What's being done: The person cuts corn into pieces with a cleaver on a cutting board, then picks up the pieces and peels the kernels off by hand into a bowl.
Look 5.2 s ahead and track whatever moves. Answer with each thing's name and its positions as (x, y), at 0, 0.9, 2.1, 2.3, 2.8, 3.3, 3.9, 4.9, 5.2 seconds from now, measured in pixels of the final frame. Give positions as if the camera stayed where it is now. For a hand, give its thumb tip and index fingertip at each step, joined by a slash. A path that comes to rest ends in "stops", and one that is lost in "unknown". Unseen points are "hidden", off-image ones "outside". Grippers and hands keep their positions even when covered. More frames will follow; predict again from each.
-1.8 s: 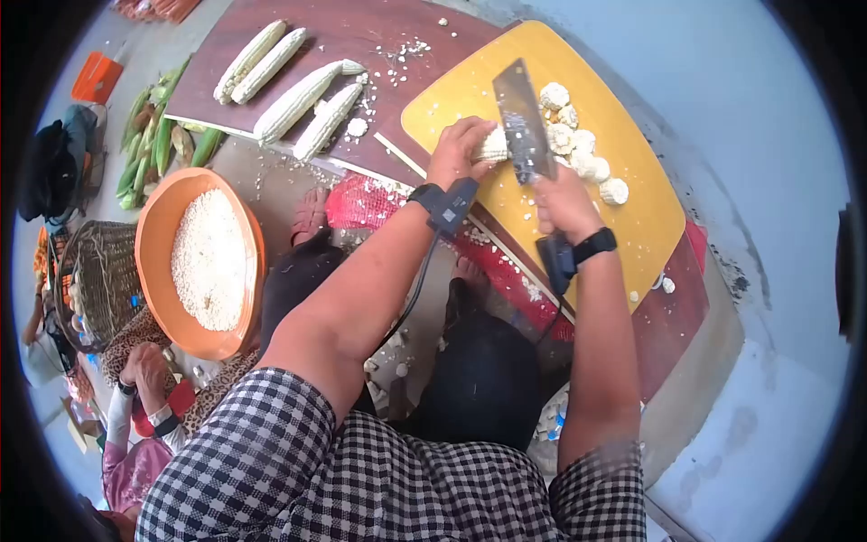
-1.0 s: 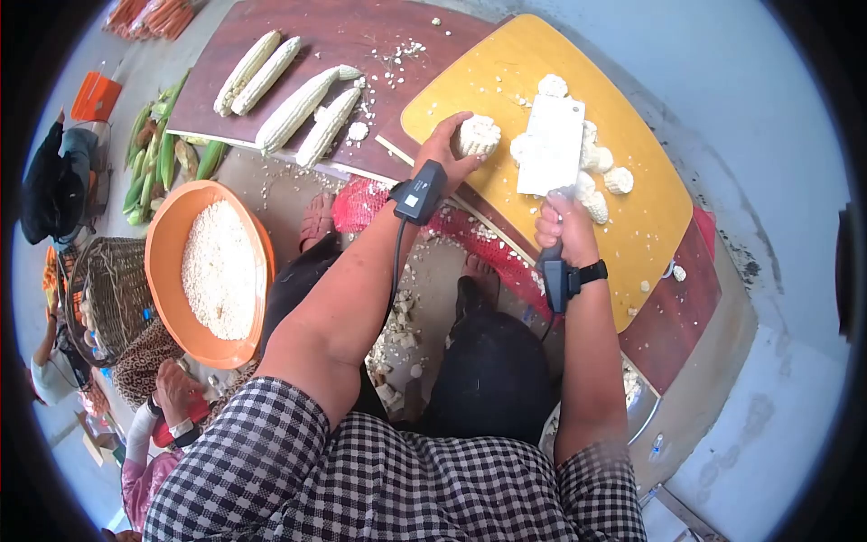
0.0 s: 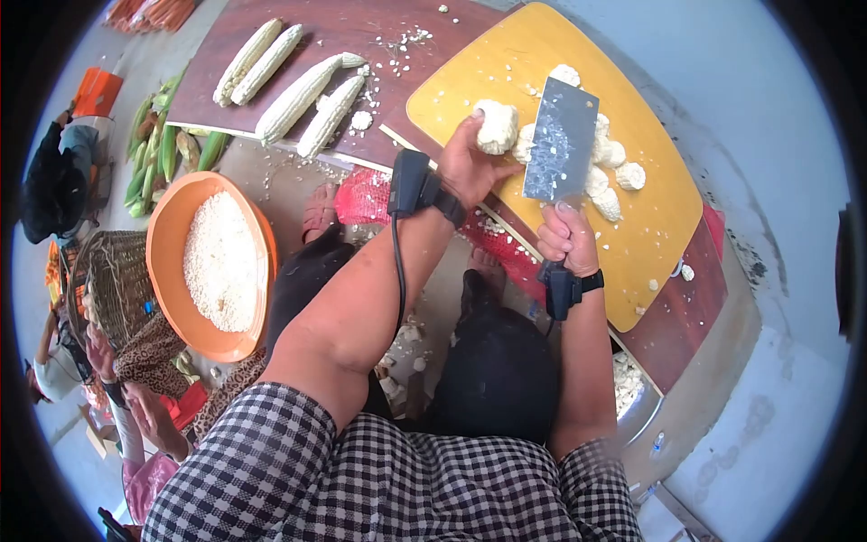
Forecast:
steel cleaver with black handle: (561, 144) (610, 144) (507, 118) (491, 109) (514, 60) (477, 103) (482, 108) (487, 110) (491, 107)
white corn cob end piece: (496, 127) (457, 104) (476, 138) (473, 139) (478, 138) (473, 137) (479, 140) (485, 143) (490, 138)
left hand: (478, 112)/(503, 111) (458, 90)/(450, 103) (480, 160)/(465, 113) (473, 162)/(459, 123) (470, 162)/(459, 127) (476, 164)/(461, 116) (480, 161)/(470, 117) (479, 164)/(474, 122) (478, 159)/(474, 131)
right hand: (562, 205)/(563, 214) (587, 218)/(592, 221) (528, 197)/(535, 174) (512, 190)/(519, 170) (514, 161)/(527, 140) (495, 174)/(507, 158) stops

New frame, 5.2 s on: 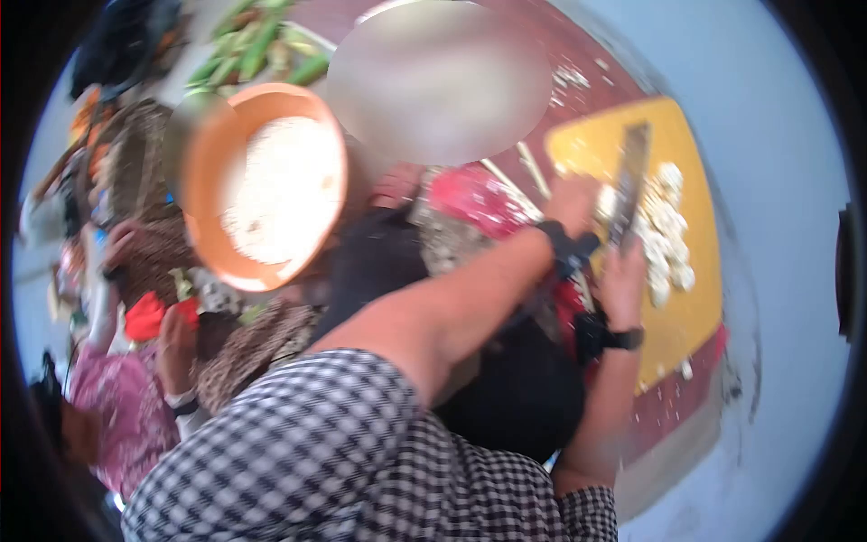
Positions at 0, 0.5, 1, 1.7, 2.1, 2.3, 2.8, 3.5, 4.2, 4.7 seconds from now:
steel cleaver with black handle: (630, 184) (631, 179) (628, 190) (637, 184) (632, 185) (633, 185) (689, 175) (758, 161) (766, 171) (638, 182)
white corn cob end piece: (606, 202) (601, 201) (601, 201) (601, 201) (601, 201) (600, 200) (648, 174) (699, 139) (713, 150) (610, 194)
left hand: (592, 215)/(600, 191) (572, 304)/(583, 278) (555, 333)/(563, 319) (579, 352)/(592, 338) (564, 358)/(582, 335) (571, 354)/(587, 330) (582, 356)/(596, 336) (575, 356)/(589, 343) (563, 363)/(578, 352) (567, 359)/(581, 347)
right hand: (612, 245)/(620, 233) (622, 228)/(627, 214) (614, 240)/(616, 231) (621, 230)/(625, 235) (611, 238)/(615, 231) (614, 239)/(619, 232) (656, 243)/(663, 228) (694, 239)/(695, 223) (693, 238)/(692, 234) (619, 232)/(628, 226)

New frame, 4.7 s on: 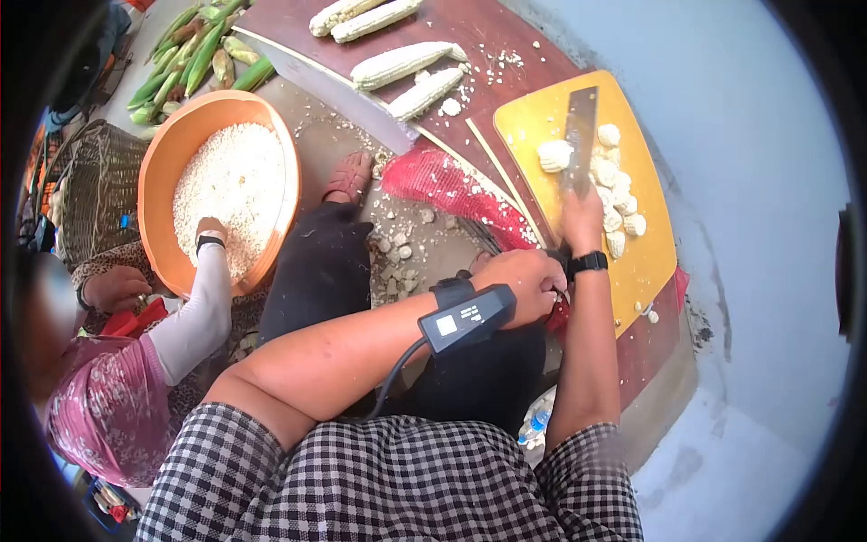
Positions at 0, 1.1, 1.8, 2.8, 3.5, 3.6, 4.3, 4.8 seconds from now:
steel cleaver with black handle: (580, 141) (575, 150) (601, 158) (590, 245) (637, 298) (630, 301) (630, 278) (622, 269)
thick round slice of white corn: hidden hidden (575, 164) hidden (548, 224) (548, 223) (561, 241) (563, 249)
left hand: (546, 297)/(555, 285) (538, 305)/(548, 292) (539, 292)/(554, 274) (559, 217)/(575, 229) (535, 199)/(558, 209) (538, 196)/(559, 208) (558, 222)/(573, 228) (559, 233)/(571, 235)
right hand: (568, 187)/(575, 182) (561, 192)/(569, 189) (582, 194)/(583, 195) (596, 331)/(586, 315) (611, 320)/(625, 314) (614, 317)/(630, 311) (616, 295)/(612, 296) (616, 327)/(631, 322)

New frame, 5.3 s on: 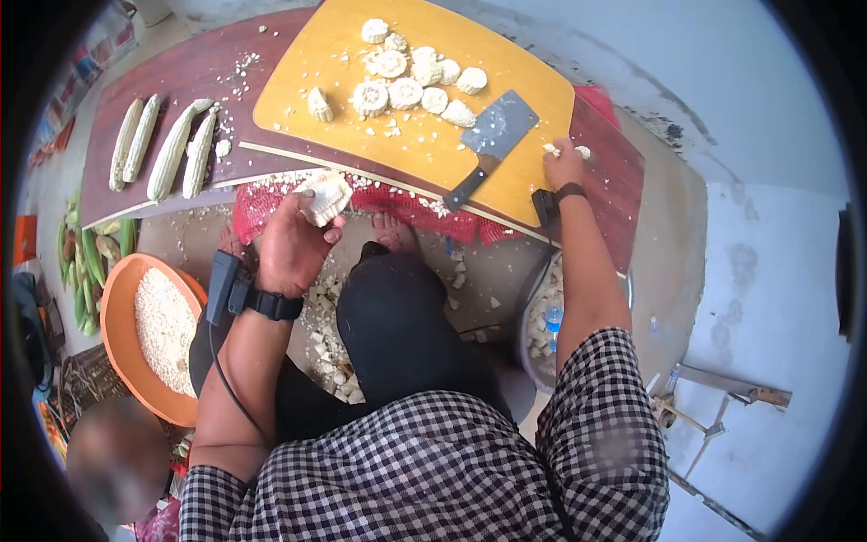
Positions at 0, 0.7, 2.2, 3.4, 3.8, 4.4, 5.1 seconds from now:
thick round slice of white corn: (325, 196) (334, 200) (245, 339) (251, 445) (245, 417) (235, 425) (235, 434)
small clump of corn kernels: (584, 152) (584, 152) (533, 409) hidden hidden hidden hidden
tiny white corn fragment: (550, 149) hidden (539, 425) hidden hidden hidden hidden
left hand: (305, 193)/(327, 182) (314, 196)/(337, 185) (230, 345)/(247, 324) (225, 438)/(246, 417) (217, 417)/(243, 407) (209, 430)/(230, 412) (205, 438)/(232, 434)
right hand: (545, 156)/(552, 147) (593, 163)/(590, 164) (540, 402)/(528, 398) (276, 463)/(254, 455) (262, 437)/(259, 435) (261, 440)/(259, 441) (275, 428)/(280, 429)

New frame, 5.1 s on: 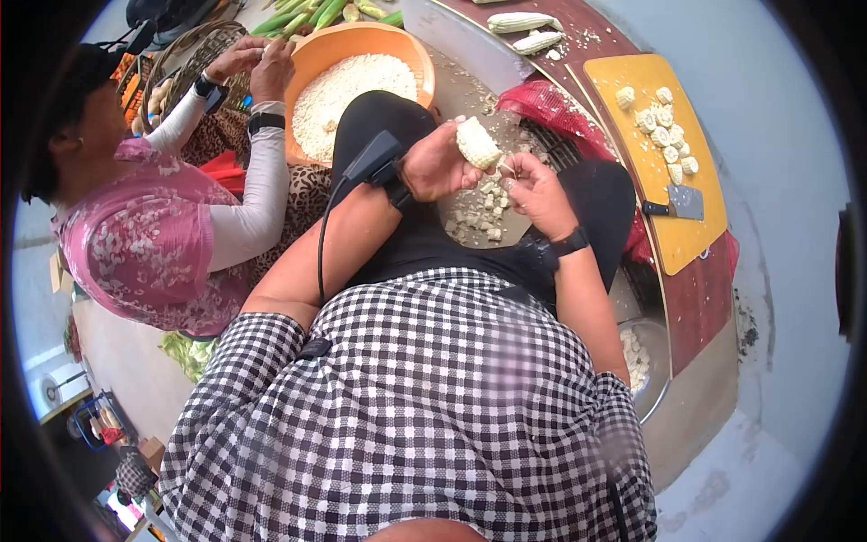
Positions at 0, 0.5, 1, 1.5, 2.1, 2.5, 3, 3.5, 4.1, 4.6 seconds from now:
thick round slice of white corn: (477, 142) (488, 152) (492, 157) (514, 115) (514, 101) (508, 98) (522, 111) (520, 112) (520, 110) (521, 104)
left hand: (458, 114)/(492, 135) (472, 125)/(494, 143) (483, 126)/(501, 151) (505, 88)/(515, 90) (528, 130)/(517, 80) (529, 123)/(511, 76) (529, 136)/(528, 85) (532, 139)/(527, 90) (531, 136)/(523, 89) (534, 129)/(521, 89)
right hand: (508, 175)/(507, 181) (506, 176)/(503, 189) (519, 190)/(514, 204) (526, 102)/(514, 106) (533, 89)/(522, 97) (525, 89)/(518, 97) (540, 83)/(522, 93) (536, 92)/(524, 102) (533, 91)/(523, 100) (544, 85)/(528, 95)

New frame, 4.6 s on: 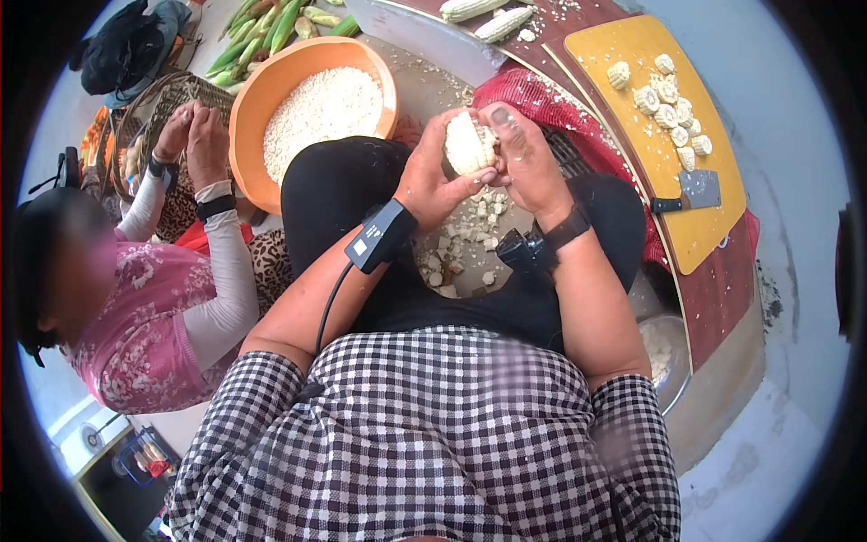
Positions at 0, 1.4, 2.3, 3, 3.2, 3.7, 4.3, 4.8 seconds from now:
thick round slice of white corn: (469, 144) (455, 134) (450, 157) (451, 155) (455, 152) (452, 154) (457, 164) (463, 172)
left hand: (491, 175)/(470, 116) (480, 159)/(457, 101) (466, 177)/(443, 126) (471, 188)/(458, 129) (476, 185)/(460, 126) (472, 185)/(453, 125) (460, 194)/(468, 133) (462, 199)/(476, 138)
right hand: (494, 114)/(477, 128) (480, 128)/(473, 129) (469, 152)/(459, 153) (484, 162)/(471, 152) (481, 163)/(469, 152) (481, 160)/(466, 151) (472, 168)/(468, 163) (475, 148)/(463, 158)

